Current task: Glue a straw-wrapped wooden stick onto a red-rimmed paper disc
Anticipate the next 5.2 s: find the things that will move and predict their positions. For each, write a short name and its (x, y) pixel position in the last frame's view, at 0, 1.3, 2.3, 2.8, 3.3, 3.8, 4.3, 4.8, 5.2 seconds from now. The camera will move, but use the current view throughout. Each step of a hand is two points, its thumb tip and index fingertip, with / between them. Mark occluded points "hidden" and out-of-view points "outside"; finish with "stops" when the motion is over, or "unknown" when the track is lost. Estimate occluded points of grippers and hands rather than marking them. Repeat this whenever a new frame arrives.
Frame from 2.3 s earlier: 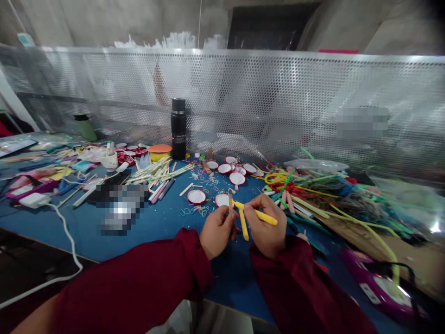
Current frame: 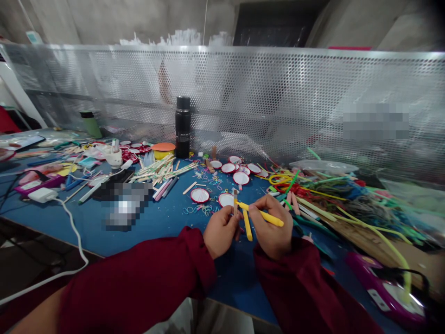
right hand: (253, 203)/(256, 213) (253, 204)/(254, 212) (252, 203)/(254, 212) (253, 203)/(254, 212) (254, 203)/(256, 212) (253, 204)/(256, 212) (250, 204)/(249, 207) stops

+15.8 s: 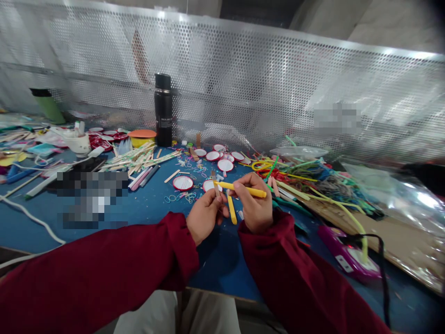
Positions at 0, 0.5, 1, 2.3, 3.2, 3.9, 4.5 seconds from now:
right hand: (237, 181)/(237, 186) (240, 180)/(241, 189) (239, 181)/(238, 190) (238, 175)/(239, 182) (241, 177)/(239, 186) (244, 176)/(243, 186) (248, 175)/(246, 184)

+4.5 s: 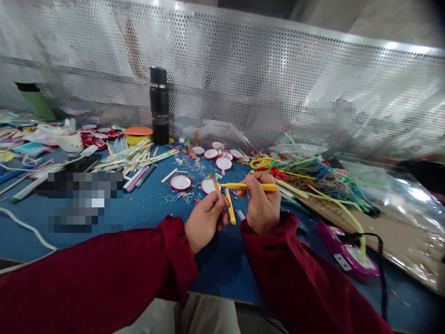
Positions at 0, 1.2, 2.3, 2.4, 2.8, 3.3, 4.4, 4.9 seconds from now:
yellow marker pen: (249, 186) (248, 186) (250, 187) (250, 187) (251, 190) (233, 195) (238, 198) (239, 191)
yellow marker cap: (231, 209) (231, 208) (231, 209) (232, 209) (231, 209) hidden (213, 188) (225, 197)
left hand: (230, 196)/(228, 205) (229, 199)/(229, 208) (229, 199)/(229, 208) (229, 199)/(230, 208) (229, 199)/(229, 207) (231, 190)/(228, 206) (231, 193)/(231, 217) (234, 194)/(231, 206)
right hand: (248, 175)/(245, 184) (248, 173)/(246, 184) (250, 176)/(245, 187) (250, 176)/(246, 188) (248, 178)/(244, 188) (218, 188)/(216, 193) (222, 186)/(219, 196) (237, 178)/(223, 181)

